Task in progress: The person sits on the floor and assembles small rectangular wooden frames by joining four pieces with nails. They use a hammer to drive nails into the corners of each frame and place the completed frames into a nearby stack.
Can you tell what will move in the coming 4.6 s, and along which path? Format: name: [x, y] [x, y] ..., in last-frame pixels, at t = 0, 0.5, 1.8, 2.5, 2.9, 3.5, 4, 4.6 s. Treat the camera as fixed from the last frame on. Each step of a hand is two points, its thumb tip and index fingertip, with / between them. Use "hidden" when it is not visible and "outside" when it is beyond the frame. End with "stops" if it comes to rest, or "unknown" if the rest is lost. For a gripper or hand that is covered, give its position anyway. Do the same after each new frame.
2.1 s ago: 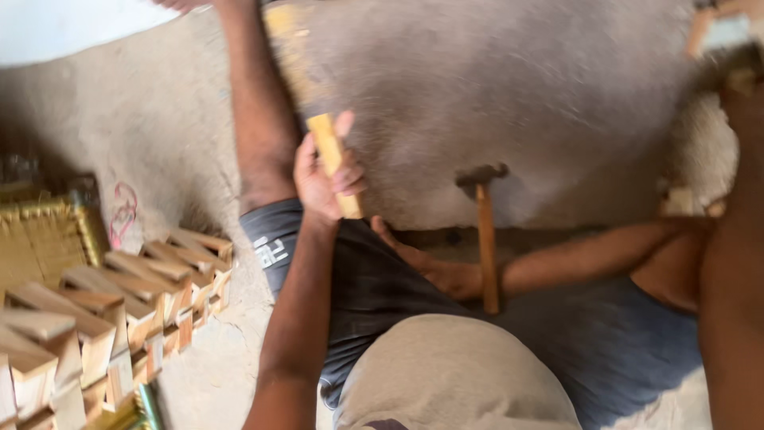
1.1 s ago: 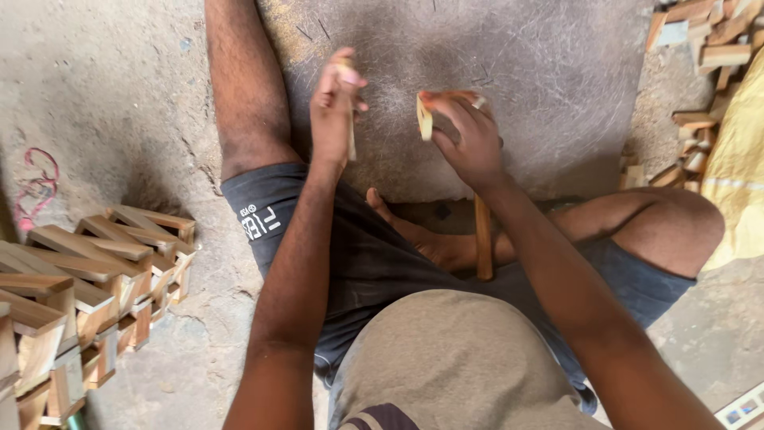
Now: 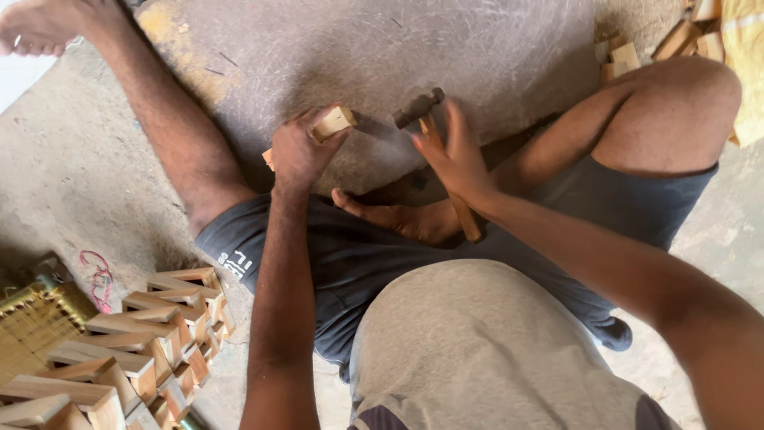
hammer with wooden handle: [437, 149] [421, 158] [445, 176] stops
wooden strip forming a frame: [325, 127] [329, 126] [322, 134] [331, 134] [295, 106] [263, 120] [321, 122] [320, 127]
short pale wooden block: [352, 119] hidden [284, 109] [294, 112] [296, 127] [297, 151] hidden hidden
short brown wooden block: hidden hidden outside outside [421, 83] [347, 121] [340, 119] [341, 122]
left hand: [347, 131]/[335, 103] [349, 133]/[337, 108] [282, 113]/[257, 97] [327, 125]/[303, 90] [291, 118]/[277, 93] [233, 91]/[234, 66] [352, 135]/[335, 99] [348, 133]/[332, 108]
right hand: [404, 131]/[433, 91] [437, 194]/[442, 168] outside outside [430, 88]/[426, 53] [359, 131]/[342, 98] [357, 134]/[348, 107] [352, 135]/[347, 109]

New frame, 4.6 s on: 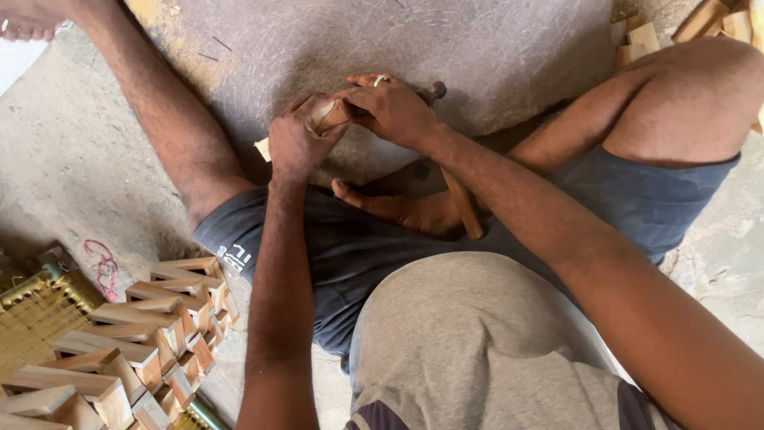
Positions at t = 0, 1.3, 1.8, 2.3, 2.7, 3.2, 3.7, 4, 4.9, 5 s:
hammer with wooden handle: [451, 179] [413, 92] [440, 163] [440, 163] [440, 163] [440, 163] [432, 155] [436, 135] [413, 78] [435, 89]
wooden strip forming a frame: [320, 117] [325, 113] [316, 110] [311, 103] [311, 103] [327, 106] [329, 110] [332, 103] [332, 109] [327, 92]
short brown wooden block: [340, 112] [343, 113] [351, 93] [345, 87] [345, 87] hidden hidden hidden hidden hidden
long pale wooden strip: hidden hidden hidden outside outside [318, 95] [332, 103] [335, 98] [335, 102] [332, 86]
left hand: [349, 123]/[332, 97] [351, 121]/[330, 90] [289, 124]/[282, 111] [293, 102]/[277, 84] [276, 80]/[274, 62] [346, 108]/[333, 74] [357, 114]/[343, 83] [359, 108]/[347, 78] [367, 117]/[336, 45] [356, 113]/[355, 84]
right hand: [353, 124]/[347, 97] [436, 147]/[444, 126] [461, 39]/[472, 28] outside [451, 42]/[435, 36] [444, 170]/[443, 149] [431, 179]/[444, 137] [437, 158]/[445, 132] [431, 126]/[444, 108] [443, 131]/[450, 126]

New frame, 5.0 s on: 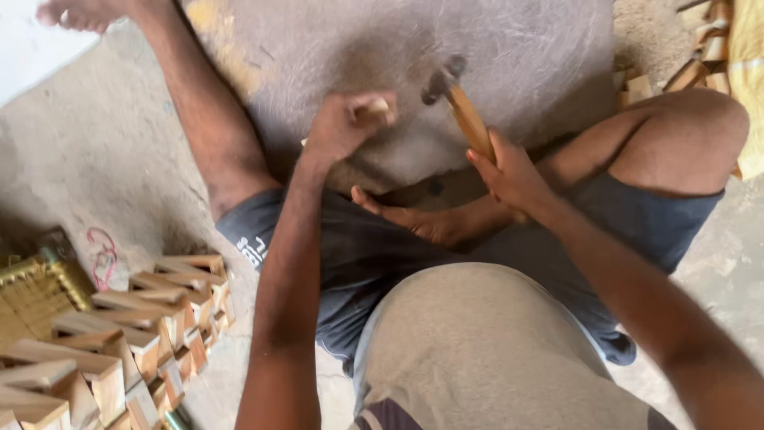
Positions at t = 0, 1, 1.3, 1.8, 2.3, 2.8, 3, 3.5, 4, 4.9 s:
hammer with wooden handle: [467, 117] [446, 130] [451, 127] [432, 127] [453, 111] [482, 161] [495, 153] [530, 134] stops
wooden strip forming a frame: [368, 112] [374, 119] [375, 120] [380, 119] [379, 130] [405, 143] [418, 162] [38, 381] outside hidden
long pale wooden strip: [372, 107] [377, 116] [379, 117] [383, 117] [383, 127] [391, 118] hidden hidden hidden hidden
left hand: [391, 133]/[393, 107] [402, 126]/[387, 105] [401, 128]/[385, 107] [406, 128]/[390, 101] [405, 135]/[375, 67] [414, 127]/[406, 108] [396, 155]/[365, 136] outside/[36, 416] outside [692, 217]/[743, 208]
right hand: [470, 155]/[476, 152] [453, 156]/[459, 160] [452, 150]/[456, 158] [467, 154]/[474, 138] [463, 159]/[475, 149] [459, 167]/[463, 140] [456, 182]/[452, 158] [466, 157]/[460, 121] [494, 167]/[494, 133] outside

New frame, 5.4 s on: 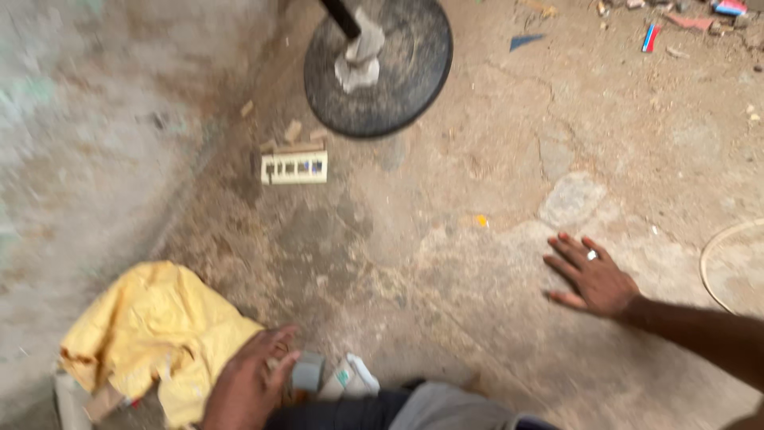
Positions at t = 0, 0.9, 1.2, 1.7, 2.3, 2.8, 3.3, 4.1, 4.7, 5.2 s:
yellow woven sack: [161, 334] [161, 334] [161, 334] [212, 227] [193, 240] stops
left hand: [295, 363]/[293, 331] outside outside outside outside outside outside outside outside outside
right hand: [560, 296]/[557, 256] [498, 285]/[492, 256] [395, 308]/[378, 295] [213, 296]/[201, 273] [163, 411]/[151, 379] [127, 415]/[137, 392] outside outside outside outside

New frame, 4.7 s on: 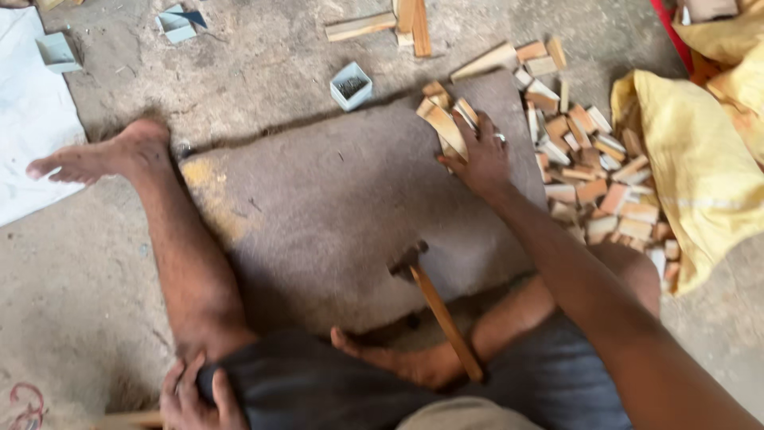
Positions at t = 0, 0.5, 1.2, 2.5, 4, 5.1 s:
hammer with wooden handle: [433, 301] [433, 301] [433, 301] [433, 301] [433, 301] [419, 265]
bunch of wooden strips: [445, 122] [456, 138] [478, 148] stops
long whitish wooden strip: hidden hidden [361, 285] [320, 274] [319, 238] [331, 247]
short grey-white wooden block: hidden hidden hidden [419, 219] [355, 241] [353, 242]
left hand: [128, 136]/[20, 183] [236, 366]/[220, 354] [371, 260]/[371, 245] [290, 246]/[299, 234] [343, 243]/[329, 216] [353, 253]/[343, 232]
right hand: [446, 155]/[463, 107] [459, 169]/[473, 144] [423, 260]/[420, 251] [445, 218]/[428, 213] [366, 257]/[357, 234] [404, 277]/[415, 253]

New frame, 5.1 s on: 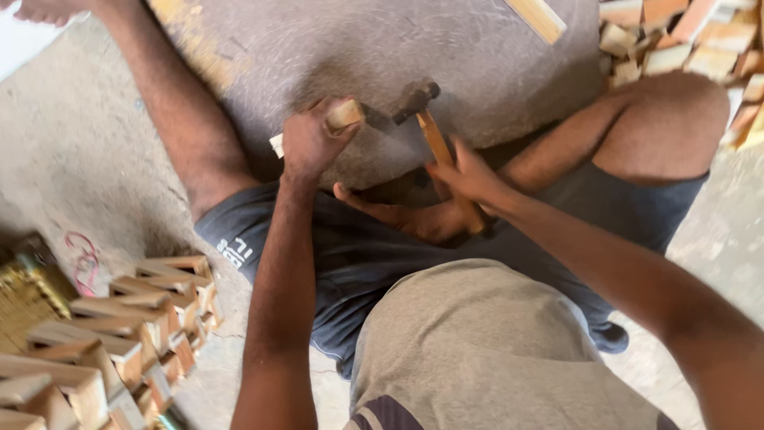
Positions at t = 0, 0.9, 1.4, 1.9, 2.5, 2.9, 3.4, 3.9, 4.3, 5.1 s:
hammer with wooden handle: [437, 143] [436, 148] [465, 148] [463, 184] stops
long whitish wooden strip: [334, 118] [343, 121] [311, 110] [342, 128] [352, 137] [295, 86] [264, 112] [257, 119] [333, 119] [337, 127]
short grey-white wooden block: [359, 113] [364, 116] [291, 49] [303, 93] [310, 109] [315, 122] [317, 146] [292, 184] [268, 145] [280, 149]
short orange and white wooden block: hidden hidden hidden hidden [688, 36] [457, 79] [363, 113] [375, 112] [366, 118] [362, 121]
left hand: [360, 127]/[347, 100] [368, 122]/[350, 96] [295, 86]/[295, 91] [308, 109]/[285, 96] [351, 137]/[340, 96] [291, 86]/[286, 61] [229, 84]/[237, 53] [200, 98]/[222, 69] [357, 131]/[342, 96] [364, 135]/[356, 105]
right hand: [419, 158]/[434, 131] [450, 187]/[461, 161] [483, 185]/[489, 181] [728, 13]/outside [694, 34]/[706, 3] [483, 74]/[460, 65] [366, 114]/[361, 84] [380, 125]/[365, 106] [372, 133]/[364, 103] [358, 134]/[353, 103]

